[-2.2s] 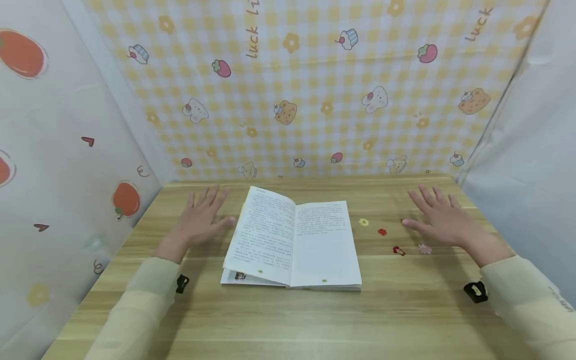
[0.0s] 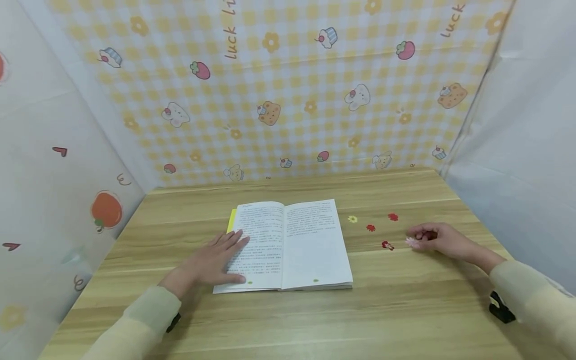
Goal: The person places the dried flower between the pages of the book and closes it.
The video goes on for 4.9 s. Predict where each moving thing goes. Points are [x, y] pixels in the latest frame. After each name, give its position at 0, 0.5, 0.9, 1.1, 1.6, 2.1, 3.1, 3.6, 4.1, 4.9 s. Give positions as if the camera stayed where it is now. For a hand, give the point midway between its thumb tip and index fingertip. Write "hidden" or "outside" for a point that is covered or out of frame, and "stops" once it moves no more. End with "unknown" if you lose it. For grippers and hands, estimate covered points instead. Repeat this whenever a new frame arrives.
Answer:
pink dried flower: [413, 242] [411, 242] [412, 242] [412, 242] [398, 235] [366, 232] [304, 241] [292, 248] stops
right hand: [410, 239] [408, 241] [409, 244] [409, 243] [397, 234] [362, 230] [300, 242] [287, 250] [287, 251] [310, 222]

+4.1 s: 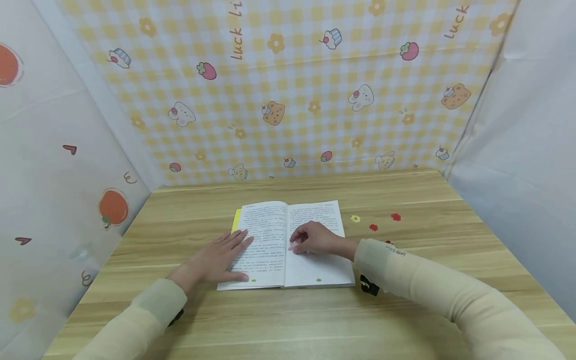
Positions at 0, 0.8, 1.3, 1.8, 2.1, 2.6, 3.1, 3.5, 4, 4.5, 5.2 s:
right hand: [289, 249] [312, 221] [323, 207] [325, 206] [325, 207] [326, 202] [340, 192] [328, 205] [294, 234] [279, 258] unknown

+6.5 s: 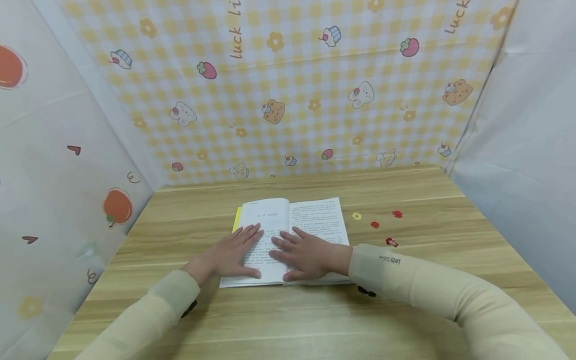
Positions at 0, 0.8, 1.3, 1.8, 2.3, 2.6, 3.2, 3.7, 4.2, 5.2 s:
dark red and white dried flower: [392, 242] [392, 242] [392, 242] [392, 242] [390, 241] [390, 241] [390, 241] [386, 231] [363, 226] [304, 236]
right hand: [272, 267] [324, 241] [366, 228] [388, 236] [387, 240] [387, 240] [388, 242] [384, 232] [361, 227] [301, 236]

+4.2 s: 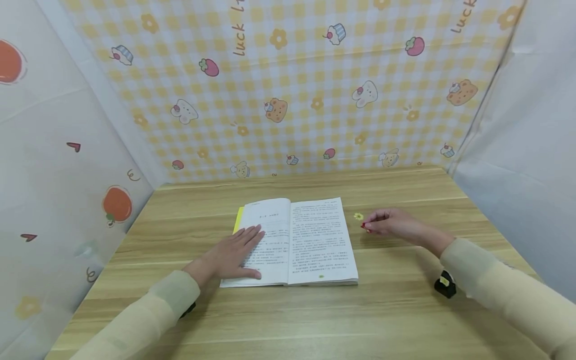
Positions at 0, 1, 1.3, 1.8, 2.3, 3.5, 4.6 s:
dark red and white dried flower: [365, 227] [306, 236] [300, 242] [297, 245] stops
right hand: [363, 228] [303, 236] [297, 242] [293, 246] [296, 244] [326, 205] [328, 206]

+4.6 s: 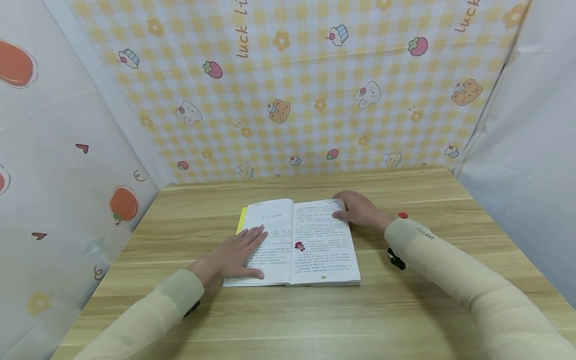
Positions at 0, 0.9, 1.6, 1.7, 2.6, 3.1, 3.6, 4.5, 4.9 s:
right hand: [331, 206] [336, 197] [313, 228] [305, 232] [286, 257] [283, 264] [279, 265] [279, 264] [289, 251]

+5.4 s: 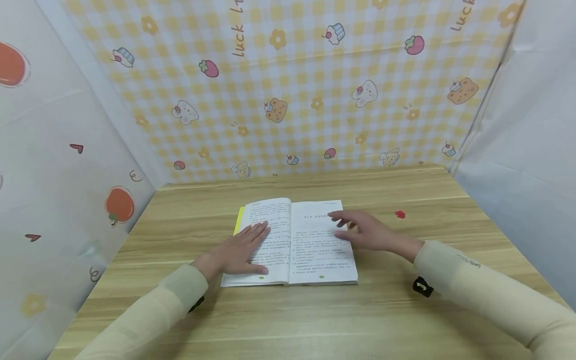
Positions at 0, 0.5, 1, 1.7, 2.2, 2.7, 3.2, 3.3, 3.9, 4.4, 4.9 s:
small red dried flower: [377, 225] [377, 225] [376, 225] [376, 225] [378, 225] [376, 224] [356, 221] [350, 221] [319, 225] [301, 237] [296, 242]
right hand: [329, 226] [369, 216] [375, 222] [374, 226] [375, 227] [373, 226] [353, 223] [348, 222] [316, 228] [298, 237] [293, 244]

